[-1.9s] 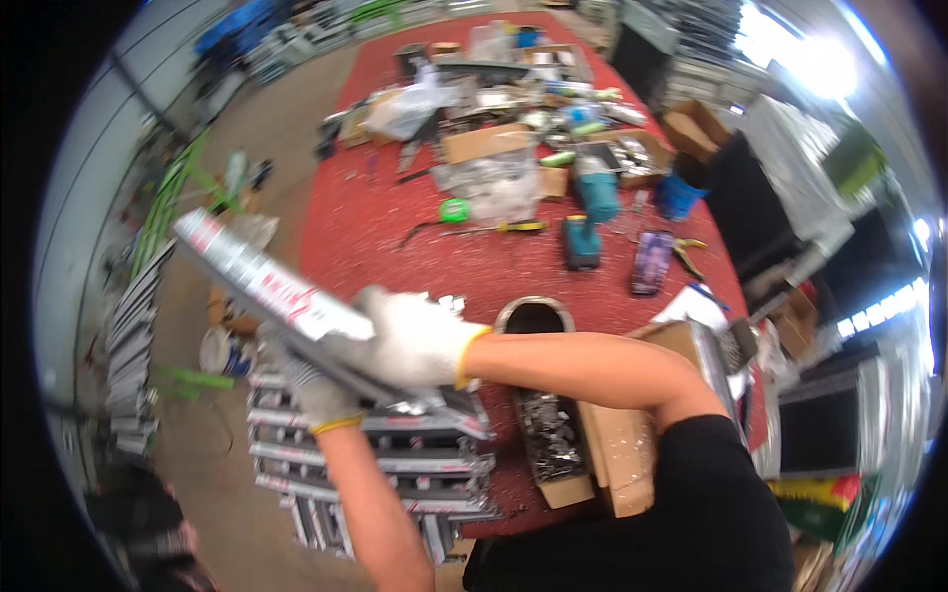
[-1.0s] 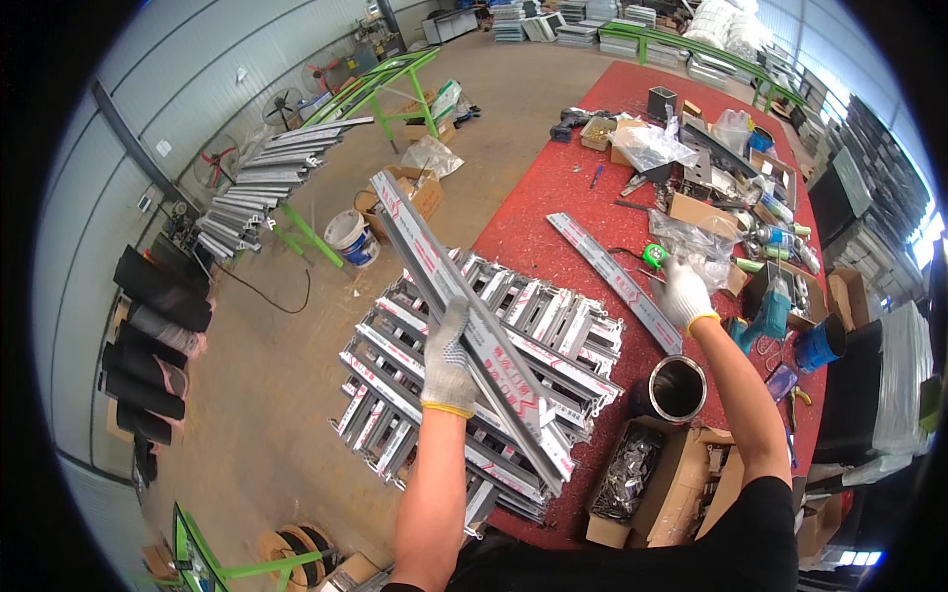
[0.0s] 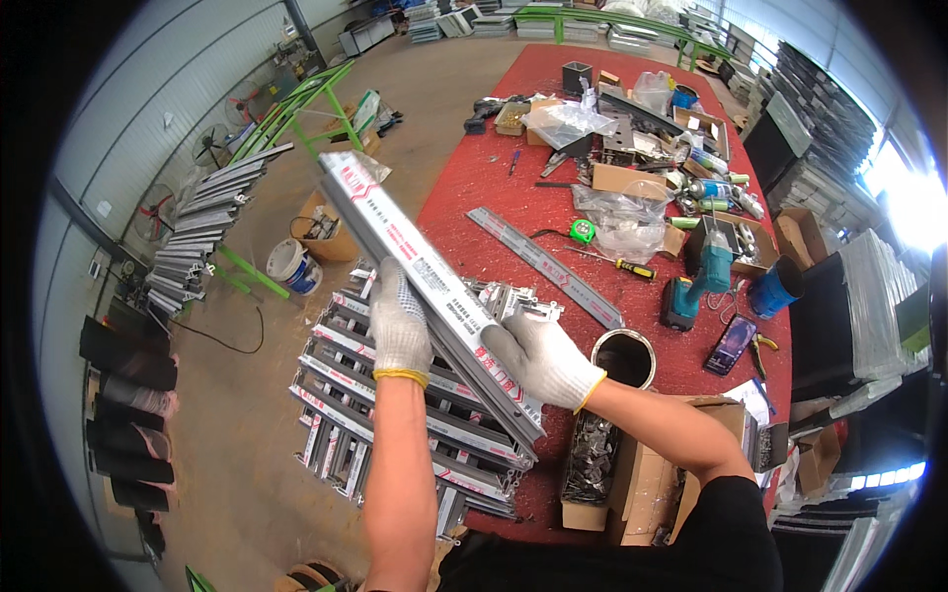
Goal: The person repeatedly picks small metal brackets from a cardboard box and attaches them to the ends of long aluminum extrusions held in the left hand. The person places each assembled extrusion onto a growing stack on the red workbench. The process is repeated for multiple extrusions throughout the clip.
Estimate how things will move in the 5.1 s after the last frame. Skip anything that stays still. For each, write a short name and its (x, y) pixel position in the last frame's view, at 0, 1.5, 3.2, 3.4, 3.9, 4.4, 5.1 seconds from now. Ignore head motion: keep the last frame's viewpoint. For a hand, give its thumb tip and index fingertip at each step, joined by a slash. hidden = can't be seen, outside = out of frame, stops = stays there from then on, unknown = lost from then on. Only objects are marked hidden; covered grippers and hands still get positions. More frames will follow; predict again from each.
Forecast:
long grey aluminum extrusion: (430, 318) (205, 524) (430, 543) (437, 546) (450, 557) (475, 555) (475, 564)
flat grey strip with printed film: (422, 271) (561, 256) stops
aluminum corner bracket: hidden hidden hidden (681, 412) (673, 416) (672, 486) (588, 519)
left hand: (381, 255)/(405, 256) (238, 552)/(215, 527) (418, 556)/(432, 540) (429, 558)/(440, 537) (454, 563)/(460, 541) (471, 559)/(474, 558) (478, 571)/(486, 552)
right hand: (486, 335)/(500, 341) (613, 255)/(617, 254) (649, 441)/(654, 428) (687, 418)/(693, 409) (678, 422)/(695, 405) (679, 497)/(671, 470) (600, 527)/(610, 500)

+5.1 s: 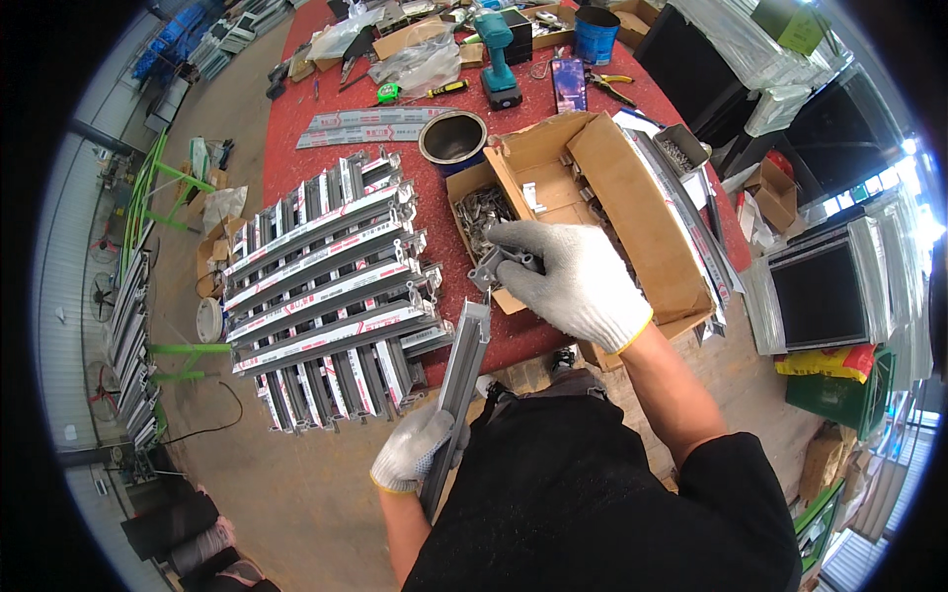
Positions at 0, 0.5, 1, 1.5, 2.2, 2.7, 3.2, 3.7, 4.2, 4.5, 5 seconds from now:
long grey aluminum extrusion: (452, 411) (450, 416) (448, 419) (451, 414) (440, 419) (432, 416) (399, 366) (362, 352) (385, 414) (389, 411) (413, 407)
aluminum corner bracket: (490, 266) (477, 281) (494, 277) (475, 284) (463, 295) (441, 304) (374, 203) (412, 182) (386, 322) (390, 326) (442, 327)
left hand: (447, 410)/(465, 399) (444, 415)/(462, 403) (438, 419)/(466, 409) (442, 419)/(477, 410) (428, 417)/(469, 413) (425, 407)/(456, 403) (397, 379)/(408, 372) (364, 373)/(362, 359) (381, 422)/(390, 415) (388, 420)/(393, 409) (416, 415)/(416, 408)
right hand: (506, 265)/(500, 237) (494, 283)/(476, 258) (492, 283)/(489, 267) (468, 287)/(475, 260) (467, 303)/(458, 279) (451, 318)/(435, 284) (432, 245)/(399, 184) (488, 191)/(467, 152) (504, 230)/(499, 228) (510, 233)/(511, 228) (502, 269)/(496, 268)

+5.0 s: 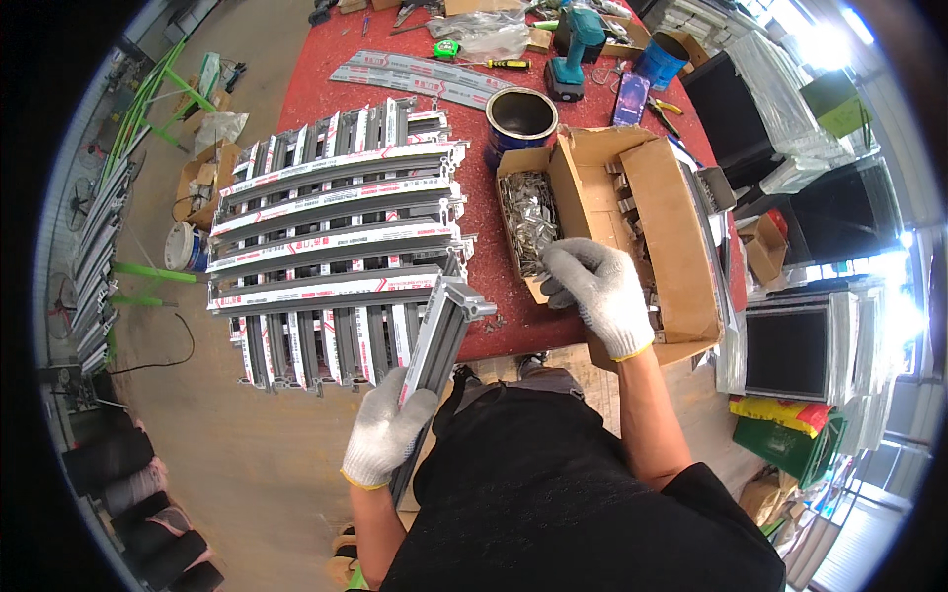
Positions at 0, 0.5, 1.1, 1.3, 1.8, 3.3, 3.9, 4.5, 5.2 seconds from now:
long grey aluminum extrusion: (422, 382) (444, 383) (452, 389) (451, 391) (448, 397) (409, 404) (408, 415) (432, 418) (437, 420)
aluminum corner bracket: (470, 302) (504, 313) (513, 323) (513, 326) (519, 327) (455, 327) (447, 346) (494, 360) (512, 364)
small thin steel corner plate: hidden (534, 263) (514, 273) (514, 275) (503, 293) (428, 286) (423, 313) (476, 322) hidden
left hand: (429, 392)/(421, 383) (457, 400)/(432, 380) (457, 410)/(433, 382) (457, 412)/(433, 384) (460, 419)/(432, 390) (420, 423)/(404, 399) (414, 433)/(401, 421) (444, 439)/(417, 423) (452, 444)/(418, 417)
right hand: (553, 258)/(542, 255) (553, 266)/(539, 237) (532, 273)/(528, 258) (532, 275)/(527, 260) (521, 297)/(514, 283) (511, 322)/(506, 314) (489, 330)/(493, 325) (514, 311)/(502, 296) (504, 318)/(494, 307)

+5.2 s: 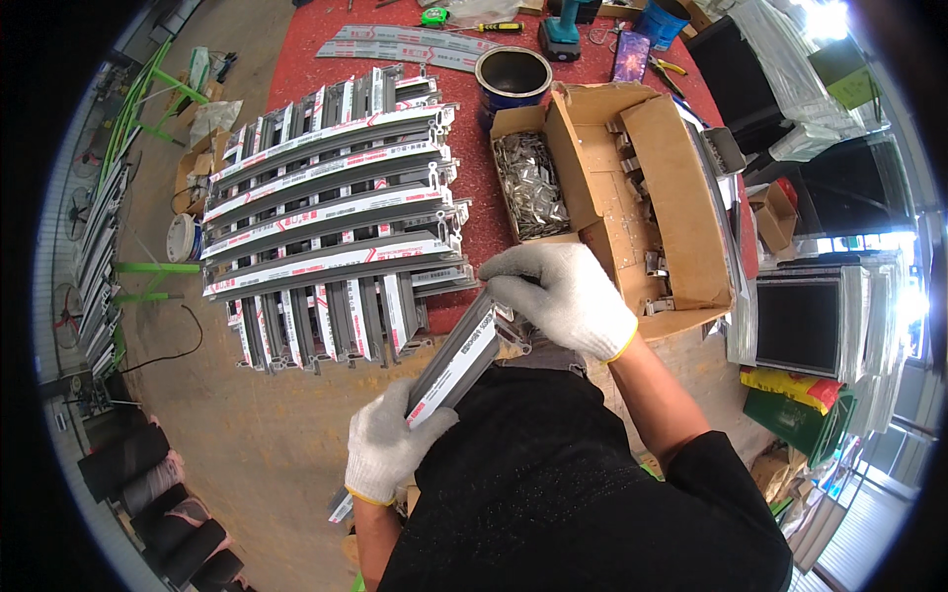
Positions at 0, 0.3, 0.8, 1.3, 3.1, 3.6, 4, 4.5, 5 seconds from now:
long grey aluminum extrusion: (436, 394) (436, 390) (252, 291) (265, 339) (428, 385) (427, 380) (416, 381) (426, 375) (445, 371)
aluminum corner bracket: (512, 333) (515, 338) (206, 85) (96, 314) hidden hidden hidden hidden hidden
left hand: (451, 418)/(416, 391) (448, 413)/(415, 386) (215, 252)/(251, 262) (176, 323)/(215, 312) (422, 412)/(421, 413) (421, 402)/(422, 407) (412, 394)/(418, 404) (418, 395)/(420, 406) (441, 390)/(438, 392)
right hand: (499, 283)/(488, 273) (491, 274)/(472, 273) (413, 328)/(406, 309) (416, 357)/(407, 335) (546, 203)/(542, 198) (532, 188)/(532, 180) (525, 306)/(531, 302) (540, 332)/(544, 313) (641, 274)/(642, 271)

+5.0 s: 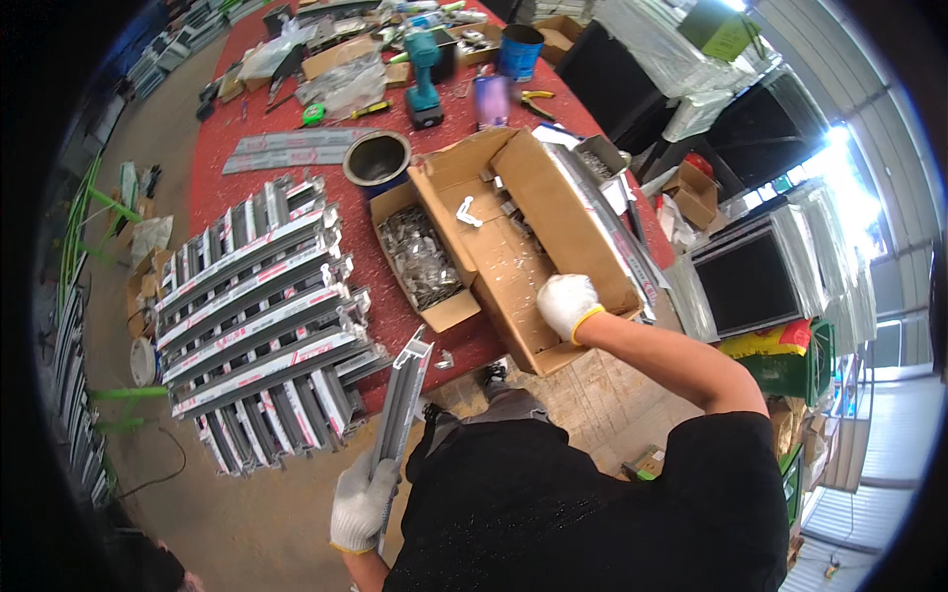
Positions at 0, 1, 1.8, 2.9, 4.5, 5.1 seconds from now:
small thin steel corner plate: (444, 360) (444, 360) hidden hidden (438, 385) (421, 331)
aluminum corner bracket: (542, 287) (507, 278) (462, 289) (415, 331) (377, 349) (392, 360)
left hand: (389, 462)/(391, 464) (399, 455)/(394, 450) (409, 455)/(400, 448) (398, 450)/(383, 444) (375, 457)/(380, 462) (385, 476)/(391, 485)
right hand: (555, 303)/(556, 299) (520, 270)/(519, 243) (481, 282)/(478, 256) (417, 321)/(417, 308) (450, 380)/(446, 365) (441, 318)/(426, 305)

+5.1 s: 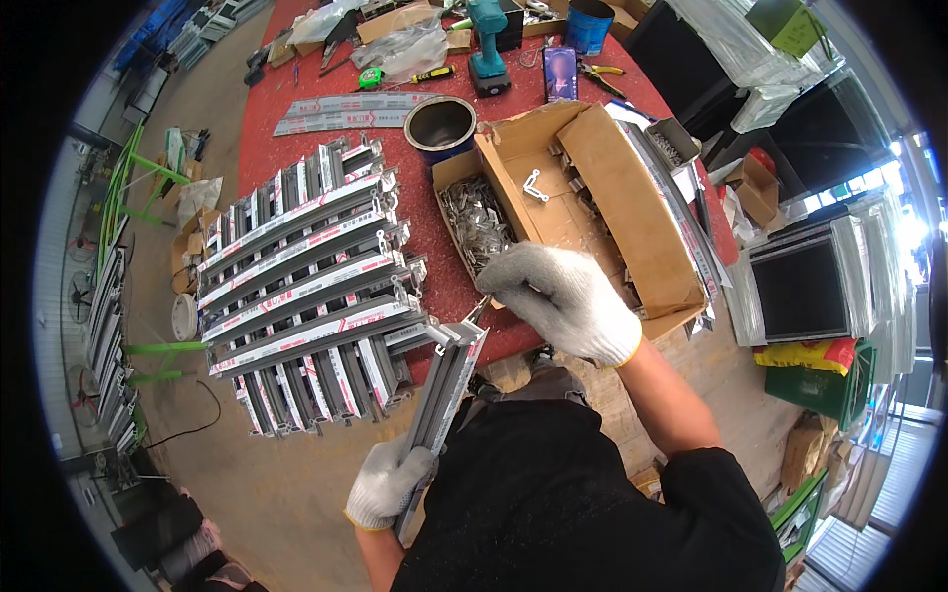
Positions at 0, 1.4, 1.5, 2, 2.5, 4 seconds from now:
aluminum corner bracket: (444, 333) (444, 330) (447, 331) (466, 334) (466, 322) (521, 397)
left hand: (424, 452)/(429, 460) (428, 446)/(429, 451) (429, 447)/(429, 450) (438, 444)/(431, 441) (437, 443)/(425, 438) (441, 467)/(416, 443)
right hand: (503, 297)/(489, 282) (479, 299)/(466, 284) (474, 304)/(466, 285) (473, 303)/(490, 292) (501, 288)/(488, 283) (508, 342)/(505, 352)

